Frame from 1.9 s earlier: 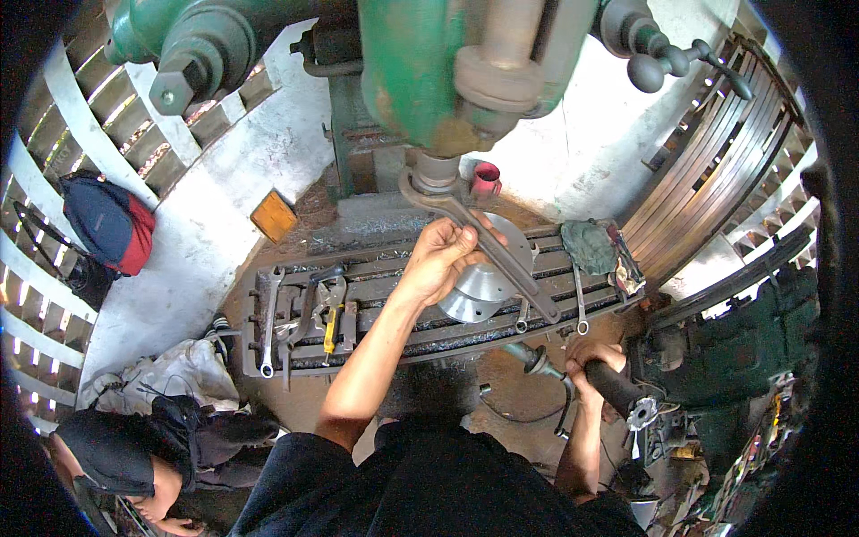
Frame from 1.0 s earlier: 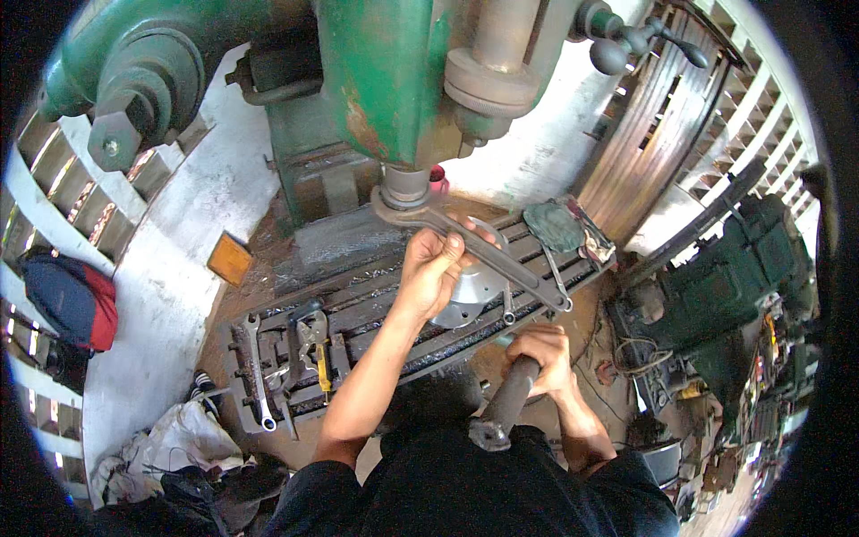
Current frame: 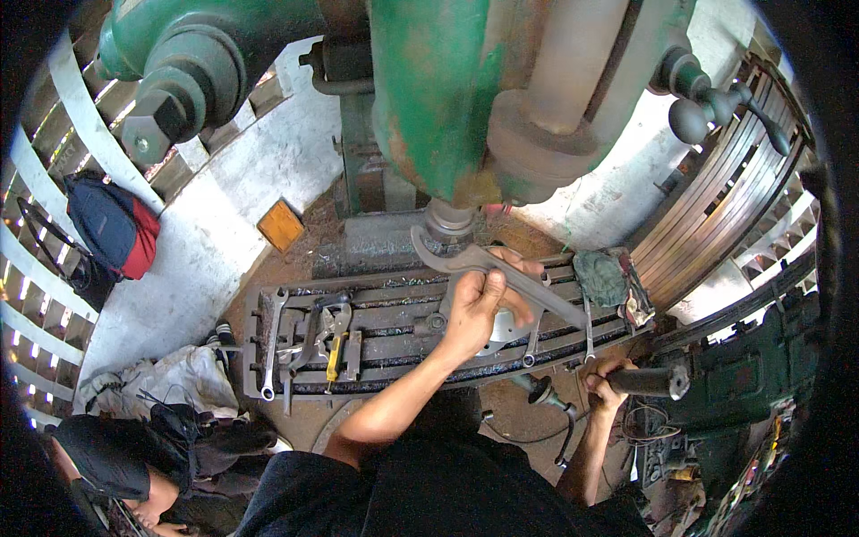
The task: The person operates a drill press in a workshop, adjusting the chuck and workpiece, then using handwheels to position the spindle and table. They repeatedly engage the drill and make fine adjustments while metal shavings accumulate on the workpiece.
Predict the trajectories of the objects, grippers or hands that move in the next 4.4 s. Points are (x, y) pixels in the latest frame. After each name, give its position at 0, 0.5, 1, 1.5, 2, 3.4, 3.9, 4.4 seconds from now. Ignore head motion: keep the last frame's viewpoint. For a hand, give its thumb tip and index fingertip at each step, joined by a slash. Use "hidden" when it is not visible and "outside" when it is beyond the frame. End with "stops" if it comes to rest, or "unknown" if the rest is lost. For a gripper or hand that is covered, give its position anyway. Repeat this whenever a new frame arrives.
large steel hook spanner: (502, 273) (450, 306) (374, 273) (389, 295) (399, 301) (482, 303) (503, 292) (502, 292)
heavy cylindrical steel bar: (644, 381) (593, 455) (516, 485) (515, 469) (390, 421) (407, 452) (511, 442) (508, 417)
left hand: (496, 267)/(516, 261) (427, 250)/(469, 273) (401, 218)/(427, 232) (407, 229)/(434, 250) (422, 235)/(442, 261) (465, 255)/(487, 264) (490, 294)/(514, 269) (499, 299)/(514, 281)
right hand: (590, 378)/(604, 377) (537, 438)/(555, 437) (469, 475)/(488, 470) (474, 475)/(482, 458) (391, 441)/(397, 413) (405, 442)/(415, 426) (466, 425)/(479, 423) (465, 417)/(475, 409)

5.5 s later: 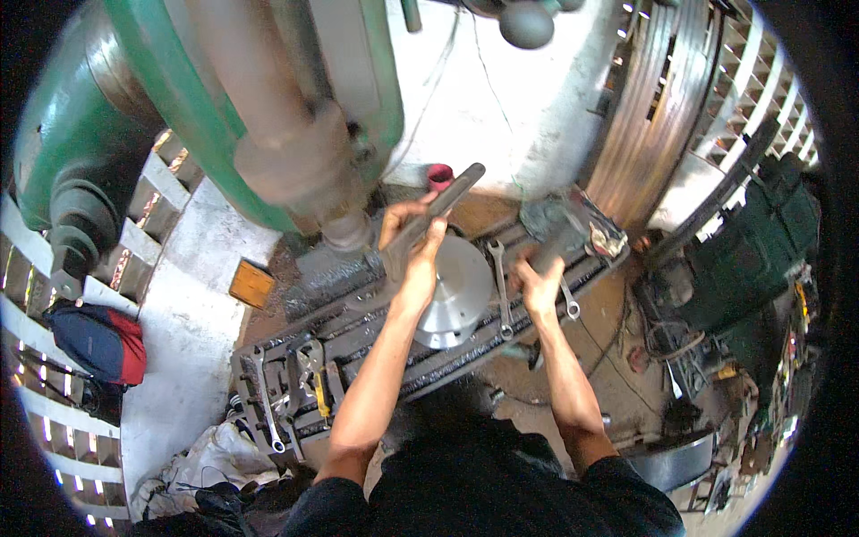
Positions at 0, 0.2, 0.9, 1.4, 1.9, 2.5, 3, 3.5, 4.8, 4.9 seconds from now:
large steel hook spanner: (421, 224) (427, 229) (441, 263) (421, 214) (414, 208) (421, 212) (422, 213) (403, 206) (390, 311) (398, 307)
heavy cylindrical steel bar: (556, 247) (574, 278) (604, 384) (640, 338) (597, 253) (572, 230) (548, 249) (502, 192) (634, 430) (623, 444)
left hand: (437, 222)/(428, 212) (452, 225)/(441, 214) (465, 270)/(459, 250) (439, 205)/(430, 199) (418, 201)/(414, 193) (429, 211)/(413, 202) (430, 209)/(413, 204) (429, 195)/(407, 194) (371, 299)/(403, 288) (382, 292)/(408, 282)
right hand: (514, 265)/(521, 269) (521, 263)/(529, 260) (543, 367)/(555, 363) (578, 323)/(589, 324) (540, 255)/(550, 256) (518, 243)/(522, 242) (490, 230)/(500, 226) (471, 213)/(476, 198) (570, 443)/(583, 439) (553, 456)/(567, 452)

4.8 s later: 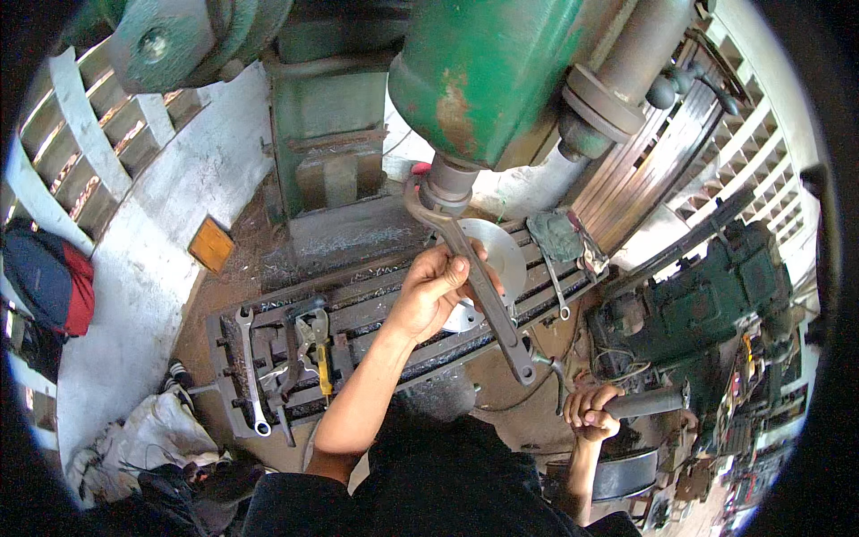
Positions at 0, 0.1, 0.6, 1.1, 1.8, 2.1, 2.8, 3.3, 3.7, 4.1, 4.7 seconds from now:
large steel hook spanner: (475, 275) (482, 272) (497, 261) (503, 247) (488, 271) (439, 288) (505, 244) (508, 220) (508, 221) (498, 213) (507, 239)
heavy cylindrical steel bar: (644, 401) (636, 413) (435, 469) (535, 349) (551, 375) (482, 442) (474, 437) (577, 378) (543, 268) (560, 308) (632, 307)
steel spindle collet chuck: (448, 185) (448, 185) (447, 184) (443, 186) (449, 185) (449, 185) (444, 186) (439, 187) (439, 186) (431, 187) (445, 187)
left hand: (464, 259)/(485, 255) (475, 254)/(491, 250) (493, 256)/(506, 243) (504, 241)/(511, 232) (472, 259)/(480, 255) (413, 249)/(427, 264) (506, 239)/(513, 230) (512, 218)/(511, 209) (505, 217)/(501, 207) (503, 210)/(498, 204) (495, 230)/(502, 220)
right hand: (592, 416)/(598, 414) (578, 428)/(586, 426) (469, 449)/(462, 424) (519, 364)/(525, 347) (512, 398)/(520, 392) (477, 437)/(476, 422) (463, 437)/(465, 425) (537, 368)/(544, 364) (532, 294)/(536, 278) (539, 274)/(547, 272) (592, 315)/(595, 313)

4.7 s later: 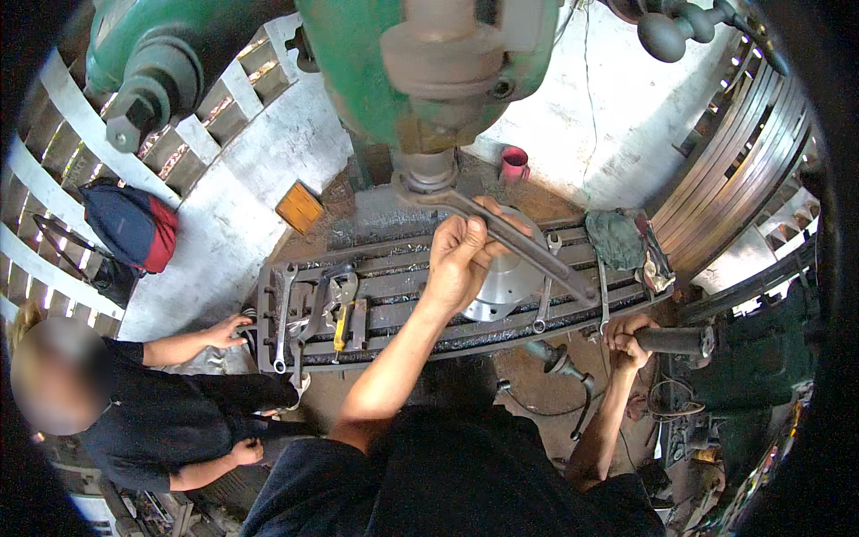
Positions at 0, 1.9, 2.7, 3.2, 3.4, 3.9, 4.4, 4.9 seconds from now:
large steel hook spanner: (497, 230) (507, 174) (501, 221) (509, 215) (512, 215) (503, 209) (457, 262) (484, 246)
heavy cylindrical steel bar: (671, 341) (634, 281) (629, 376) (565, 362) (572, 354) (622, 325) (598, 384) (506, 406)
left hand: (476, 217)/(500, 208) (509, 174)/(513, 165) (488, 214)/(508, 206) (497, 206)/(513, 200) (500, 203)/(514, 196) (500, 204)/(516, 197) (425, 229)/(461, 224) (462, 230)/(490, 226)
right hand: (622, 338)/(628, 336) (587, 254)/(594, 255) (571, 353)/(582, 350) (541, 328)/(555, 322) (551, 301)/(565, 294) (573, 321)/(581, 321) (545, 363)/(559, 360) (488, 391)/(497, 376)

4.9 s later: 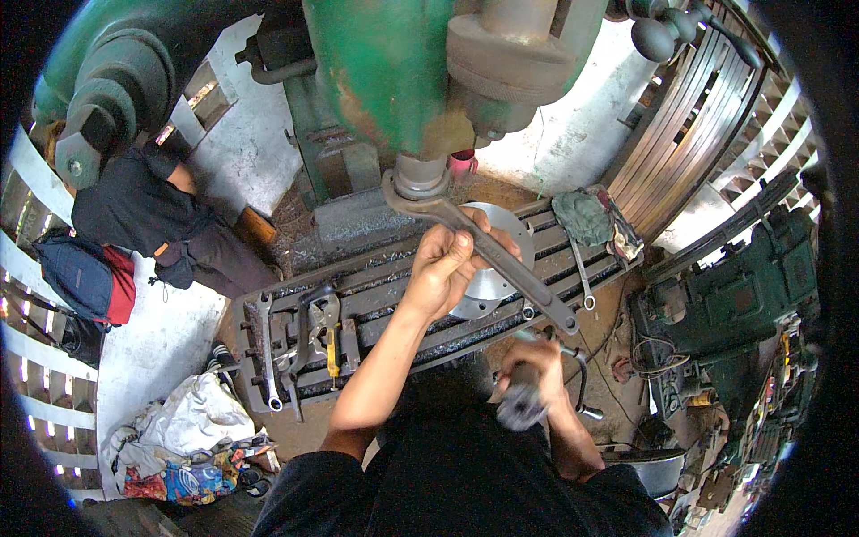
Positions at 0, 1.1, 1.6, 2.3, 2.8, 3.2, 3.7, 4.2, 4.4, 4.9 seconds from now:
large steel hook spanner: (486, 246) (499, 207) (468, 260) (477, 255) (483, 244) (510, 214) (414, 313) (375, 309) (370, 298) (372, 311)
heavy cylindrical steel bar: (522, 395) (590, 353) (556, 396) (524, 392) (521, 394) (612, 271) (588, 310) (553, 264) (551, 250) (557, 256)
left hand: (463, 233)/(486, 225) (495, 204)/(510, 195) (442, 246)/(471, 241) (447, 234)/(479, 230) (462, 230)/(489, 222) (494, 209)/(512, 206) (401, 288)/(431, 272) (385, 324)/(363, 302) (382, 323)/(361, 296) (376, 345)/(377, 331)
right hand: (501, 385)/(506, 369) (556, 352)/(566, 345) (520, 393)/(537, 379) (488, 400)/(495, 385) (504, 385)/(504, 360) (570, 298)/(580, 281) (567, 344)/(569, 348) (556, 293)/(564, 278) (556, 274)/(566, 256) (571, 282)/(585, 260)

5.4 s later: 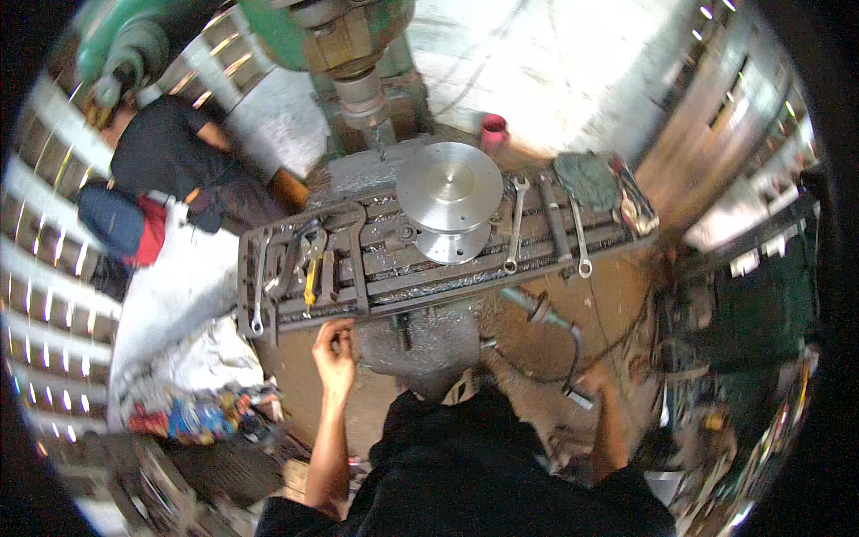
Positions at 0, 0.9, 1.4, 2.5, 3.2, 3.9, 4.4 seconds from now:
bent metal crank handle: (576, 360) (575, 360) (569, 325) (592, 346) (581, 348) (581, 327) (577, 349)
left hand: (345, 334)/(351, 327) (437, 437)/(435, 431) (447, 417)/(440, 415) (444, 406)/(443, 411) stops
right hand: (575, 378)/(576, 367) (563, 382)/(571, 391) (562, 343)/(569, 338) (597, 369)/(611, 355) (570, 383)/(579, 378) (581, 336)/(588, 333) (554, 392)/(570, 389)

